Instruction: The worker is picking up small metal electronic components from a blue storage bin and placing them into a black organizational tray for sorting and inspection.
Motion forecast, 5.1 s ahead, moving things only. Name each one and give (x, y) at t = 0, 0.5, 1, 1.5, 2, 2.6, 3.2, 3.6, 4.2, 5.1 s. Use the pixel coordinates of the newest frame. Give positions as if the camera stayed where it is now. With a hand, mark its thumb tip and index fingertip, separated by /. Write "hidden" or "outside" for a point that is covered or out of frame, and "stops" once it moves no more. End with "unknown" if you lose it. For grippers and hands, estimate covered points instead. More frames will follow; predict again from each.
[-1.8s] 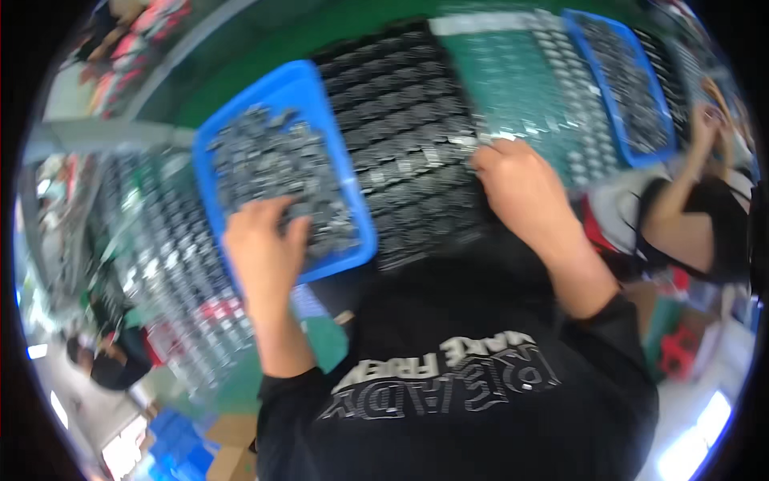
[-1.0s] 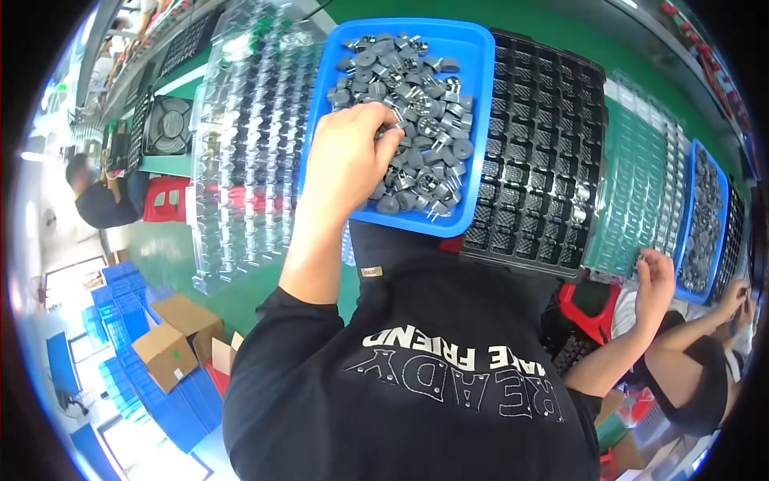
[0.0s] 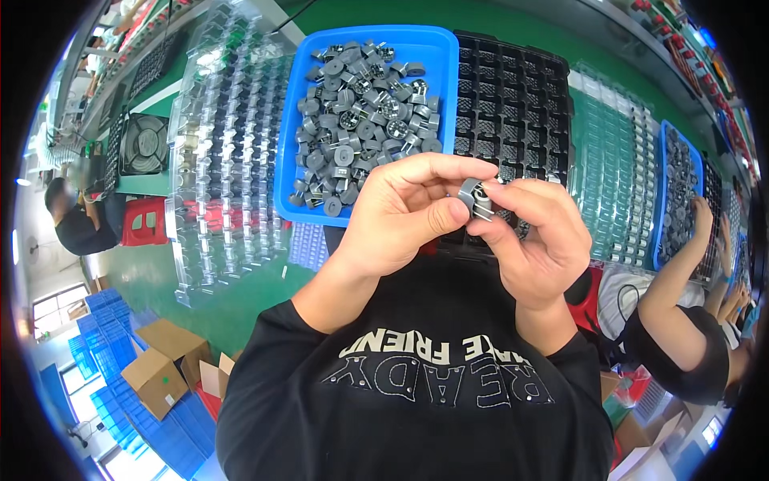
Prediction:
gray pronged plastic cap: (471, 195) (554, 202) (554, 225) (553, 209) stops
small silver motor: (483, 196) (558, 204) (559, 226) (557, 211) stops
gray pronged plastic cap: hidden hidden hidden hidden (420, 169) (445, 163) (487, 182) (474, 187) (466, 193) (541, 223)
small silver motor: hidden hidden hidden hidden hidden hidden (541, 191) (488, 189) (476, 191) (547, 225)
left hand: (465, 211)/(483, 167) (416, 189)/(421, 151) (386, 184)/(388, 165) (380, 185)/(386, 171) (425, 174)/(442, 152) (440, 166)/(458, 138) (482, 189)/(491, 158) (465, 194)/(478, 155) (466, 207)/(473, 170) (317, 130)/(318, 109)
right hand: (470, 221)/(495, 188) (558, 224)/(562, 218) (561, 238)/(565, 227) (615, 249)/(618, 245) (618, 248)/(623, 243) (622, 260)/(622, 251) (552, 202)/(554, 182) (481, 207)/(493, 179) (475, 211)/(491, 196) (632, 180)/(642, 181)

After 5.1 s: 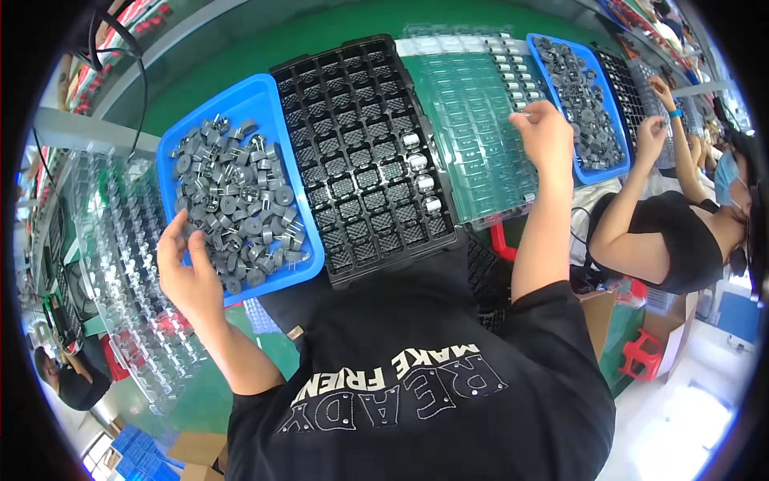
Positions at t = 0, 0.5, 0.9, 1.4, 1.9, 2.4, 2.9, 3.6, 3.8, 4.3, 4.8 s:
gray pronged plastic cap: hidden hidden (202, 212) (216, 249) (249, 250) (424, 100) (397, 107) (364, 116) stops
small silver motor: hidden (524, 121) (474, 104) (217, 253) (255, 246) (430, 99) (403, 105) (370, 115) stops
gray pronged plastic cap: hidden hidden hidden hidden hidden hidden hidden (218, 221) (218, 232) (262, 221) (294, 222)
left hand: (194, 233)/(186, 215) (188, 230)/(182, 213) (209, 221)/(205, 178) (229, 258)/(229, 196) (272, 256)/(258, 213) (228, 216)/(213, 202) (208, 216)/(205, 201) (216, 221)/(214, 210) (222, 230)/(224, 219) (257, 230)/(268, 190) (285, 242)/(294, 193)
right hand: (514, 115)/(527, 110) (530, 129)/(528, 123) (480, 107)/(476, 98) (258, 240)/(227, 219) (280, 250)/(272, 232) (438, 107)/(439, 102) (378, 113)/(375, 109) (512, 116)/(525, 111) (515, 110)/(524, 108) (525, 109)/(522, 100) (317, 235)/(304, 210)

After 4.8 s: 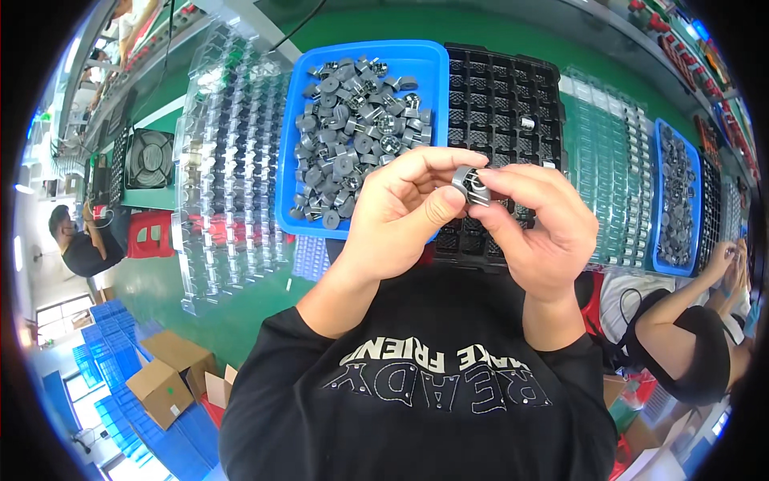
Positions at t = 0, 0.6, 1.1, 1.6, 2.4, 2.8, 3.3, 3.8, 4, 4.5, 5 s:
gray pronged plastic cap: (466, 182) (467, 193) (546, 147) stops
small silver motor: (478, 184) (476, 192) (551, 147) stops
gray pronged plastic cap: hidden hidden hidden (363, 135) (399, 142) (416, 139) (441, 163) (473, 155) (553, 130) (547, 128) (547, 128)
small silver motor: hidden hidden hidden hidden hidden (583, 157) (453, 166) (483, 156) (507, 146) (551, 129) (551, 129)
left hand: (463, 194)/(474, 156) (470, 213)/(466, 170) (383, 133)/(379, 116) (370, 142)/(370, 109) (416, 159)/(410, 102) (381, 126)/(417, 112) (429, 178)/(435, 117) (442, 168)/(435, 120) (383, 98)/(383, 75) (372, 90)/(363, 73) (370, 113)/(385, 85)
right hand: (481, 203)/(492, 175) (481, 208)/(492, 196) (573, 143)/(573, 131) (632, 163)/(633, 164) (635, 165)/(636, 157) (586, 155)/(587, 136) (443, 188)/(461, 153) (504, 160)/(508, 153) (565, 132)/(565, 129) (627, 149)/(639, 155) (639, 167)/(637, 157)

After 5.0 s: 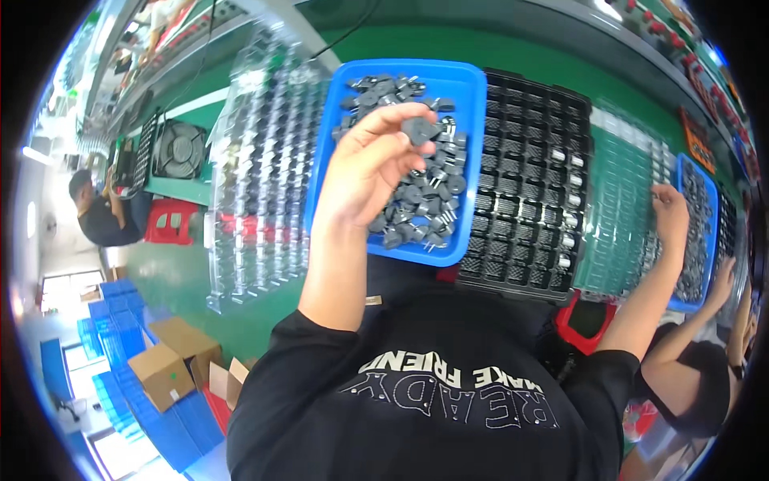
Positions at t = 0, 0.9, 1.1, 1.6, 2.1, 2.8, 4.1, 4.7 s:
gray pronged plastic cap: (418, 130) (492, 202) (479, 200) (486, 217) (540, 167) (573, 142) stops
small silver motor: hidden (502, 212) (499, 216) (496, 224) (550, 169) (577, 143) stops
left hand: (408, 134)/(423, 107) (489, 218)/(497, 178) (464, 199)/(488, 173) (475, 228)/(484, 177) (470, 186)/(474, 138) (421, 130)/(422, 120) (469, 208)/(485, 165) (463, 226)/(473, 184)
right hand: (657, 201)/(657, 190) (494, 225)/(514, 195) (481, 233)/(511, 192) (475, 239)/(506, 209) (558, 179)/(564, 175) (624, 147)/(630, 141) (487, 217)/(499, 190) (478, 231)/(491, 203)

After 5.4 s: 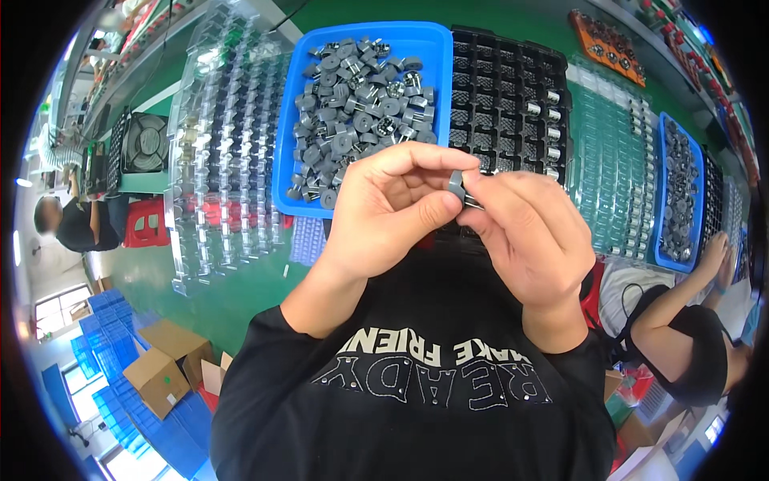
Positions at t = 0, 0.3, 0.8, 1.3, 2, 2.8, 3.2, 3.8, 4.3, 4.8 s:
gray pronged plastic cap: (458, 186) (470, 198) hidden hidden hidden hidden hidden hidden hidden hidden
orange fixture tray: (607, 47) (607, 47) (607, 47) (578, 26) (571, 9) (400, 62) (395, 55) (463, 91) outside outside
left hand: (457, 202)/(464, 158) (468, 218)/(468, 171) (397, 225)/(397, 184) (347, 169)/(344, 146) (335, 176)/(330, 149) (451, 114)/(391, 44) (416, 111)/(401, 72) (397, 71)/(386, 42) (369, 137)/(360, 106) (375, 136)/(365, 109)
right hand: (461, 209)/(481, 181) (484, 204)/(494, 195) (536, 135)/(536, 128) (608, 47)/(603, 46) (602, 28)/(595, 24) (464, 24)/(477, 22) (473, 22)/(490, 5) (527, 81)/(515, 57) outside outside

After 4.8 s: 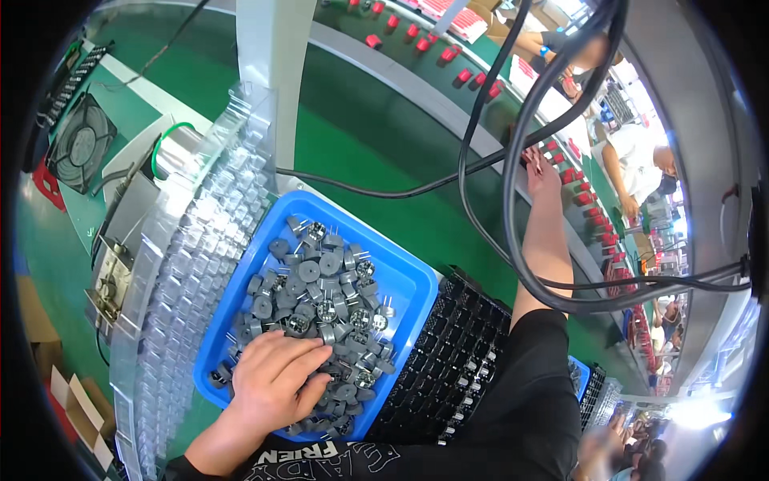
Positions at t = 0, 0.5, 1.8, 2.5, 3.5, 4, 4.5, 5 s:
orange fixture tray: (519, 144) (536, 173) (575, 233) (575, 233) hidden hidden hidden hidden
gray pronged plastic cap: hidden hidden hidden (398, 456) outside (398, 469) (433, 435) (458, 407)
small silver motor: hidden hidden (532, 353) (455, 451) outside (402, 468) (437, 435) (462, 407)
gray pronged plastic cap: hidden hidden hidden hidden hidden hidden (379, 343) (343, 387)
left hand: (323, 376)/(325, 353) (308, 374)/(319, 356) (255, 353)/(263, 333) (388, 457)/(408, 425) outside (385, 472)/(385, 471) (374, 350)/(377, 339) (335, 388)/(355, 365)
right hand: (540, 157)/(540, 153) (563, 184)/(552, 179) (534, 360)/(533, 356) (449, 462)/(464, 450) outside (395, 470)/(409, 466) (452, 388)/(455, 386) (531, 354)/(537, 356)

